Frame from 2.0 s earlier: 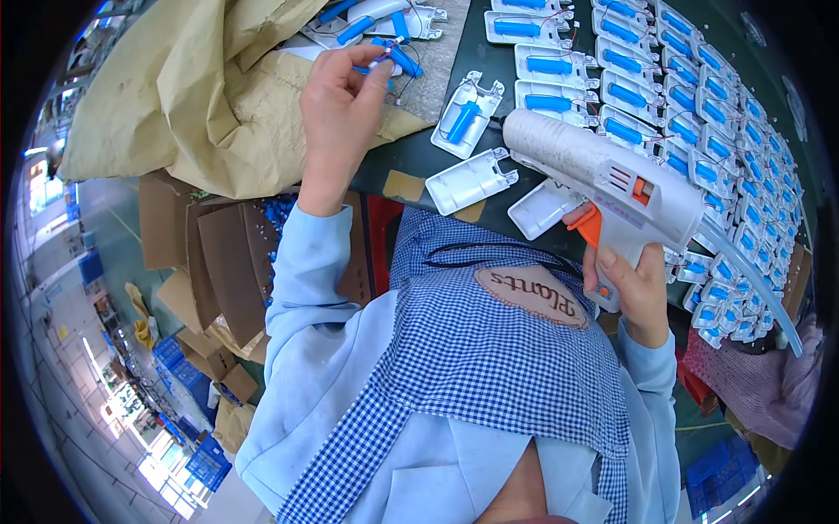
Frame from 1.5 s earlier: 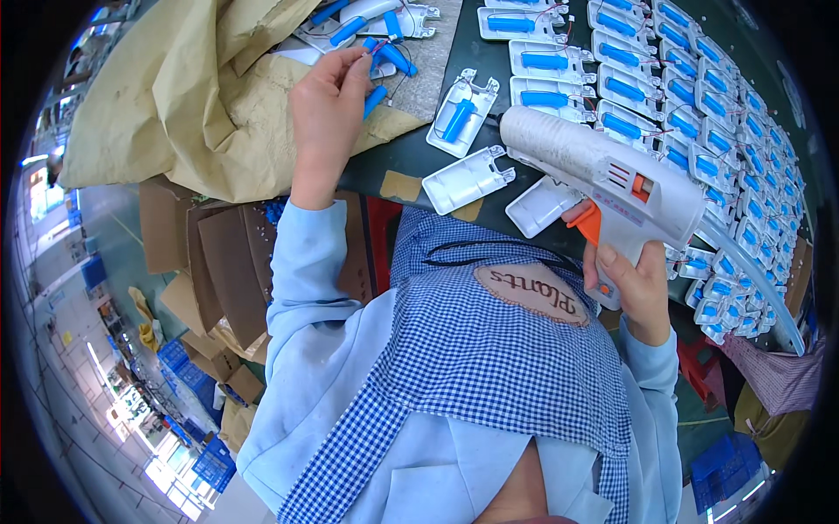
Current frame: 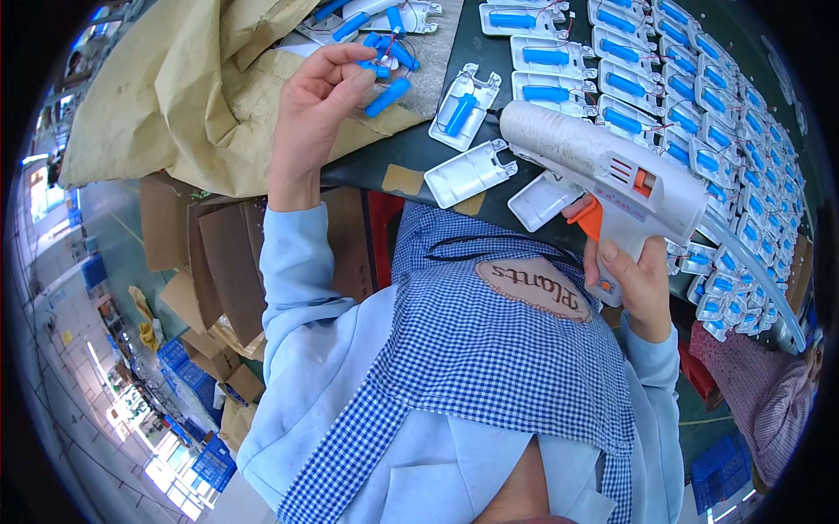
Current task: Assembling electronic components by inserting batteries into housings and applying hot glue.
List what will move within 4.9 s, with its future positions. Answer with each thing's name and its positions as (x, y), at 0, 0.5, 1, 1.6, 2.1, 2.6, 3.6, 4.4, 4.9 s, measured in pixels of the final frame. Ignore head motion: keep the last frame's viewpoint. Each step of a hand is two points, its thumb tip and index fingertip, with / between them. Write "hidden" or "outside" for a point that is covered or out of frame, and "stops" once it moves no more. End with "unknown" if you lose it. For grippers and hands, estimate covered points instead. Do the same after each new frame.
white hot glue gun: (613, 183) (619, 214) (579, 233) (591, 229) (591, 228) (599, 236) (600, 228) (642, 256) (638, 267)
blue battery with wires: (387, 97) (377, 104) (375, 100) (372, 96) (421, 132) (475, 178) (465, 171) stops
blue battery with wires: (375, 69) (375, 69) (375, 69) (375, 69) (375, 69) (375, 69) (375, 69) (369, 65) (396, 101)
left hand: (375, 75)/(377, 58) (388, 100)/(361, 62) (407, 104)/(401, 84) (384, 96)/(369, 79) (381, 96)/(380, 88) (479, 161)/(472, 157) (451, 206)/(438, 181) (373, 68)/(375, 54) (398, 112)/(400, 89)
right hand: (602, 245)/(592, 246) (604, 275)/(596, 228) (574, 295)/(570, 258) (581, 293)/(575, 256) (583, 286)/(575, 257) (591, 294)/(582, 258) (586, 283)/(580, 260) (624, 315)/(622, 264) (623, 321)/(616, 294)

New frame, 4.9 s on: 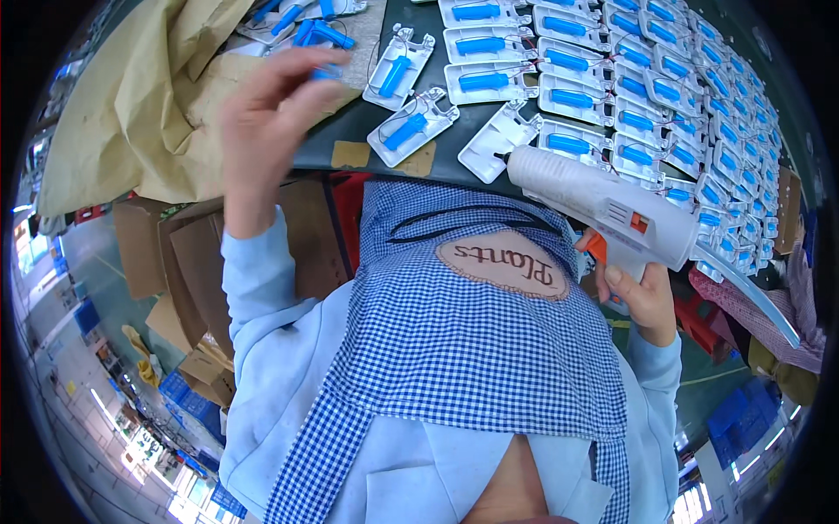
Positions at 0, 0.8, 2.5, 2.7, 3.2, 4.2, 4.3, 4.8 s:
white hot glue gun: (613, 212) (635, 218) (636, 230) (638, 230) (640, 233) (632, 212) (634, 215) (633, 230)
blue battery with wires: (324, 73) (471, 203) hidden (460, 188) (505, 159) (500, 150) (496, 151) (432, 139)
left hand: (330, 85)/(329, 63) (472, 168)/(487, 159) (435, 245)/(453, 234) (450, 175)/(465, 168) (497, 128)/(504, 121) (478, 195)/(471, 166) (477, 194)/(471, 169) (464, 183)/(458, 161)
right hand: (608, 271)/(596, 247) (603, 269)/(593, 237) (596, 267)/(586, 235) (597, 267)/(586, 235) (595, 273)/(586, 238) (590, 255)/(580, 232) (591, 257)/(581, 238) (589, 264)/(582, 230)

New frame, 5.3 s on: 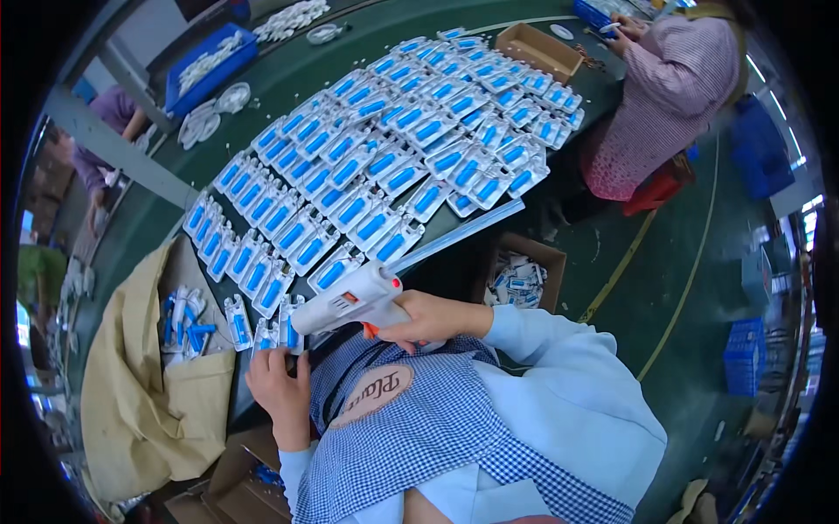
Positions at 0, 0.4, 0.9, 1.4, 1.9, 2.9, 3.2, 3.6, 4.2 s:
white hot glue gun: (357, 300) (425, 236) (620, 96) (576, 60) (571, 58) stops
left hand: (301, 359)/(286, 354) (273, 363)/(257, 363) (272, 345)/(257, 338) (278, 246)/(273, 236) (296, 237)/(296, 226) (292, 234)/(291, 224) (356, 262)/(351, 240) (361, 276)/(360, 255) (365, 250)/(348, 243)
right hand: (380, 335)/(373, 333) (448, 281)/(421, 269) (620, 108)/(607, 109) (590, 64)/(585, 65) (575, 65)/(583, 60) (600, 102)/(595, 99) (462, 276)/(460, 254) (442, 282)/(443, 267) (559, 279)/(557, 276)

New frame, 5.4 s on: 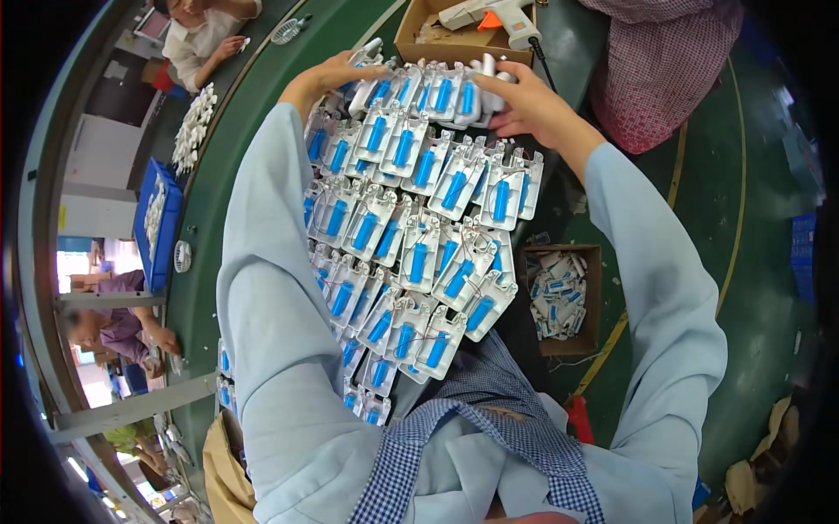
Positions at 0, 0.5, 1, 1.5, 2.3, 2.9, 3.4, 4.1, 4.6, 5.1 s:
bunch of white battery housings: (422, 92) (391, 71) (400, 66) (609, 277) hidden hidden hidden hidden hidden hidden
bunch of white battery housings: (419, 157) (419, 157) (419, 157) (419, 157) (419, 157) (401, 151) (391, 128) (432, 102) (597, 189) (586, 302)
left hand: (391, 72)/(368, 54) (370, 47)/(380, 54) outside (642, 288)/(622, 267) (413, 64)/(399, 54) (293, 113)/(286, 117) (350, 98)/(349, 101) (393, 60)/(396, 78) (567, 103)/(561, 96) (629, 303)/(606, 269)
right hand: (476, 80)/(505, 70) (406, 53)/(430, 50) outside (646, 275)/(635, 253) (570, 231)/(566, 213) (483, 185)/(518, 139) (412, 127)/(427, 120) (457, 80)/(463, 75) (646, 167)/(628, 141) (611, 315)/(610, 306)

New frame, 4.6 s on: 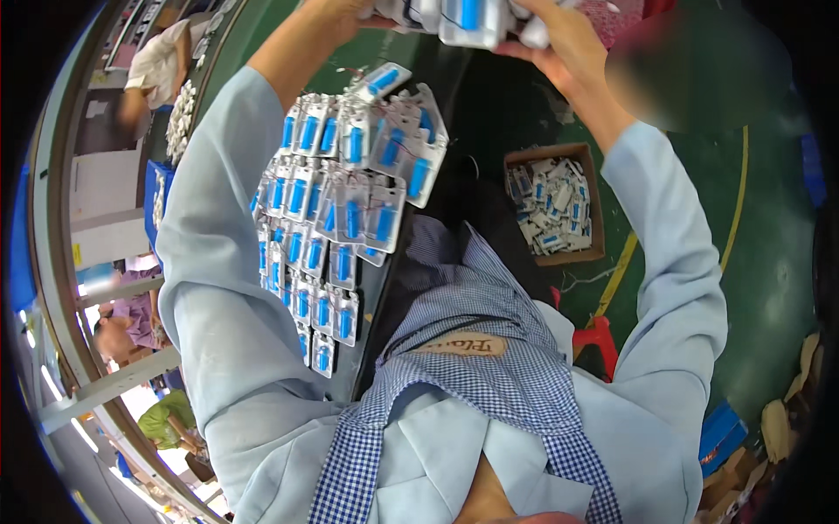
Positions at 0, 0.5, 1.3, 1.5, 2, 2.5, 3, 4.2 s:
bunch of white battery housings: (459, 16) (572, 192) hidden hidden hidden hidden hidden hidden
bunch of white battery housings: (357, 139) (357, 139) (346, 130) (342, 122) (321, 106) (327, 72) (543, 141) hidden
left hand: outside (589, 151)/(561, 130) (253, 138)/(237, 127) (266, 137)/(243, 116) (270, 96)/(288, 89) (275, 51)/(301, 49) (527, 121)/(517, 119) (247, 176)/(227, 158)
right hand: outside (600, 198)/(599, 192) (410, 161)/(426, 92) (382, 135)/(404, 84) (317, 96)/(346, 69) (338, 15)/(325, 26) (598, 137)/(565, 126) (376, 65)/(372, 45)

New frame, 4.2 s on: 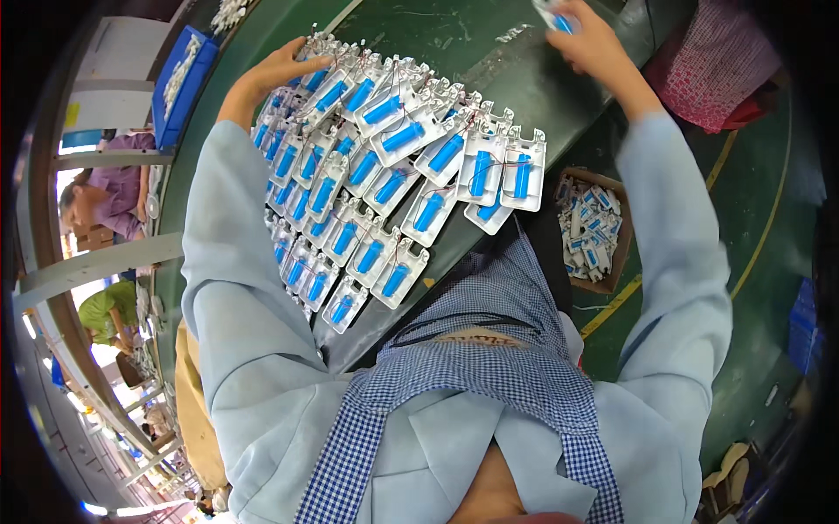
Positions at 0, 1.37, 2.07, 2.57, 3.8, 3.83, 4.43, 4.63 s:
bunch of white battery housings: (404, 118) (393, 100) (398, 58) (571, 120) hidden hidden hidden hidden
pair of white battery housings: hidden hidden (517, 13) hidden (514, 16) (512, 17) (514, 67) (504, 237)
left hand: (331, 63)/(306, 36) (362, 73)/(339, 19) (373, 31)/(376, 24) (567, 28)/outside (296, 101)/(262, 70) (296, 97)/(263, 68) (286, 115)/(280, 89) (297, 127)/(282, 78)
right hand: (555, 35)/(559, 16) (481, 100)/(504, 99) (422, 36)/(453, 25) (647, 85)/(642, 43) (515, 4)/outside (510, 7)/outside (520, 58)/(530, 16) (506, 213)/(511, 182)

